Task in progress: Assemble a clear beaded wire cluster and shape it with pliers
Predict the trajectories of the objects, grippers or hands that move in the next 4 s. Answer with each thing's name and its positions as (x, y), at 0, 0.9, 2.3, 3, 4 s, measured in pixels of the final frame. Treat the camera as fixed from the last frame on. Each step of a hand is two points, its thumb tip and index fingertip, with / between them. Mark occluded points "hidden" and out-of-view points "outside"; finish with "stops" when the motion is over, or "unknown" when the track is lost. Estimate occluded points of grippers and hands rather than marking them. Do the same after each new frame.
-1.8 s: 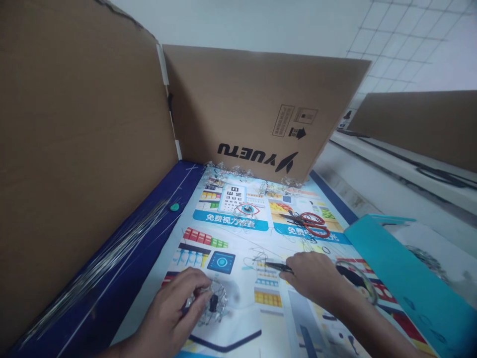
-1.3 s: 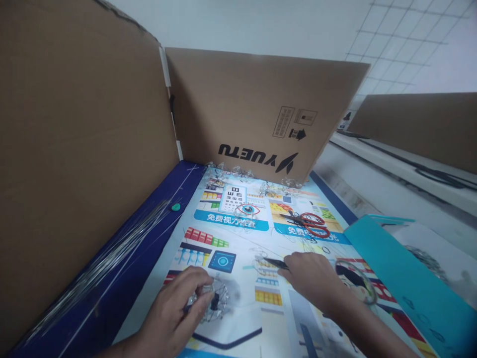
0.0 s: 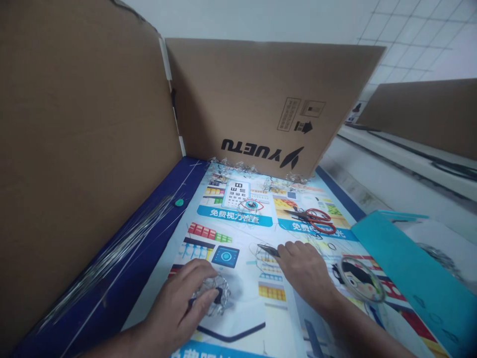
clear beaded wire cluster: (216, 295) (217, 297) (209, 289) (209, 289) (193, 303)
black and yellow needle-nose pliers: (273, 252) (268, 252) (247, 314) (246, 336) (258, 292)
left hand: (210, 290)/(219, 281) (212, 293)/(221, 285) (215, 316)/(224, 321) (223, 348)/(225, 334) (192, 297)/(208, 276)
right hand: (279, 253)/(283, 258) (279, 249)/(272, 247) (245, 317)/(252, 318) (244, 336)/(251, 332) (248, 298)/(256, 306)

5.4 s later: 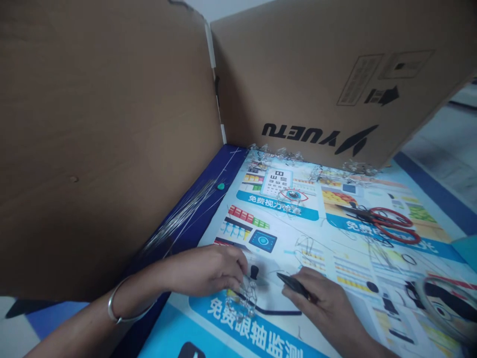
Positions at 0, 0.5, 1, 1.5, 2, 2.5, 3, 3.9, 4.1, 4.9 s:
clear beaded wire cluster: (244, 295) (267, 296) (272, 295) (264, 292) (257, 285) (258, 290) (255, 296) (255, 289) (249, 289) (245, 289)
black and yellow needle-nose pliers: (295, 285) (298, 290) (296, 287) (295, 287) (292, 286) (290, 283) (286, 288) stops
left hand: (241, 286)/(243, 298) (258, 269)/(258, 282) (267, 269)/(268, 280) (267, 269)/(266, 276) (262, 263)/(265, 269) (261, 263)/(256, 273) (264, 265)/(259, 275) (251, 273)/(260, 252) (248, 281)/(255, 257) (235, 269)/(227, 278)
right hand: (284, 287)/(292, 297) (289, 294)/(292, 297) (286, 289)/(296, 299) (286, 289)/(295, 299) (284, 288)/(291, 296) (284, 286)/(288, 290) (284, 285)/(282, 288) stops

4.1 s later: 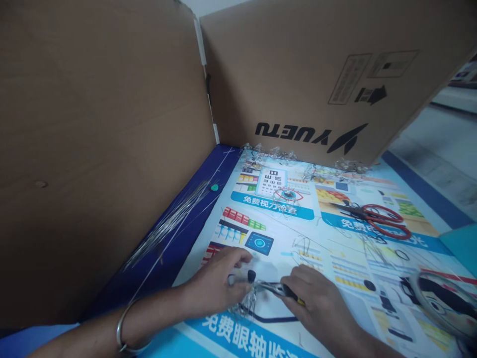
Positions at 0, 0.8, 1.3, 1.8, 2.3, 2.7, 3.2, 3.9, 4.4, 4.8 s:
clear beaded wire cluster: (246, 297) (242, 297) (254, 302) (269, 297) (270, 301) (271, 303) (268, 296) stops
black and yellow needle-nose pliers: (282, 289) (284, 292) (287, 295) (289, 278) (281, 275) (283, 277) (287, 277) (286, 279) (288, 281) (292, 296)
left hand: (244, 288)/(251, 261) (231, 276)/(222, 286) (244, 271)/(241, 281) (258, 275)/(257, 281) (259, 279)/(261, 284) (258, 283)/(266, 282) (260, 290)/(269, 269) (257, 284)/(267, 281) (253, 283)/(259, 282) (251, 284)/(259, 282)
right hand: (281, 290)/(281, 291) (283, 292)/(281, 290) (285, 291)/(283, 295) (281, 280)/(287, 286) (270, 278)/(275, 283) (273, 278)/(275, 285) (274, 275)/(272, 279) (273, 279)/(274, 286) (279, 280)/(276, 283) (302, 291)/(288, 286)

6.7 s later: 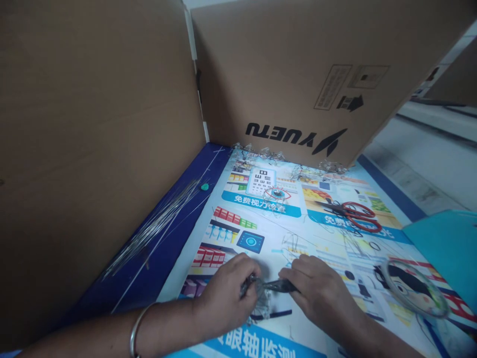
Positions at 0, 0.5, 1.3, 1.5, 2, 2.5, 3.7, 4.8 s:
left hand: (247, 287)/(259, 286) (247, 287)/(259, 286) (250, 286)/(259, 285) (254, 290)/(261, 287) (266, 284)/(272, 278) (263, 273)/(266, 280) (258, 264)/(256, 275) (261, 261)/(258, 272)
right hand: (291, 280)/(281, 282) (293, 279)/(282, 281) (293, 281)/(284, 283) (294, 282)/(285, 283) (293, 280)/(287, 283) (292, 283)/(288, 284) (298, 283)/(286, 274) (290, 279)/(281, 272)

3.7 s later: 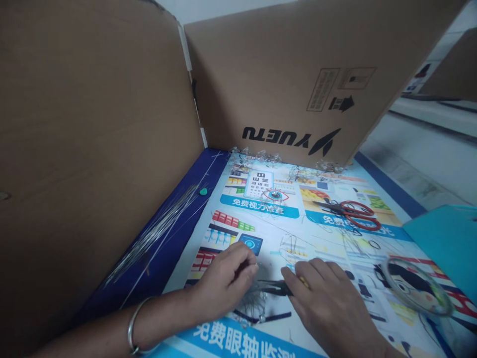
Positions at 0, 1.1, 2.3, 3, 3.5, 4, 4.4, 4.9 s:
black and yellow needle-nose pliers: (279, 287) (272, 284) (273, 285) (272, 288) (271, 283) (268, 278) (274, 282) (285, 287)
left hand: (254, 266)/(251, 277) (256, 263)/(254, 274) (257, 267)/(256, 279) (257, 265)/(254, 275) (256, 269)/(255, 274) (257, 263)/(254, 271) (252, 259)/(249, 268) (248, 294)/(249, 285)
right hand: (296, 284)/(284, 275) (288, 281)/(279, 274) (284, 286)/(276, 275) (286, 285)/(280, 280) (288, 280)/(282, 281) (287, 274)/(283, 277) (290, 278)/(285, 282) (293, 284)/(291, 289)

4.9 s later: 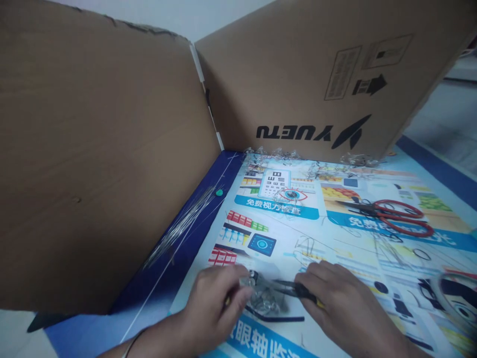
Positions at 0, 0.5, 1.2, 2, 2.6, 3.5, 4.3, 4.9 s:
clear beaded wire cluster: (262, 297) (263, 294) (265, 301) (269, 316) (269, 316) (268, 308) (263, 293) (262, 296)
black and yellow needle-nose pliers: (296, 289) (310, 289) (313, 312) (324, 340) (313, 336) (307, 294) (291, 279) (290, 281)
left hand: (251, 289)/(253, 282) (263, 326)/(259, 313) (256, 326)/(266, 320) outside (269, 328)/(271, 349) (261, 314)/(261, 293) (253, 278)/(255, 282) (251, 281)/(259, 278)
right hand: (304, 288)/(302, 292) (319, 294)/(321, 292) (323, 318)/(325, 313) (337, 346)/(337, 342) (306, 345)/(310, 351) (315, 300)/(308, 292) (297, 281)/(292, 280) (296, 283)/(290, 281)

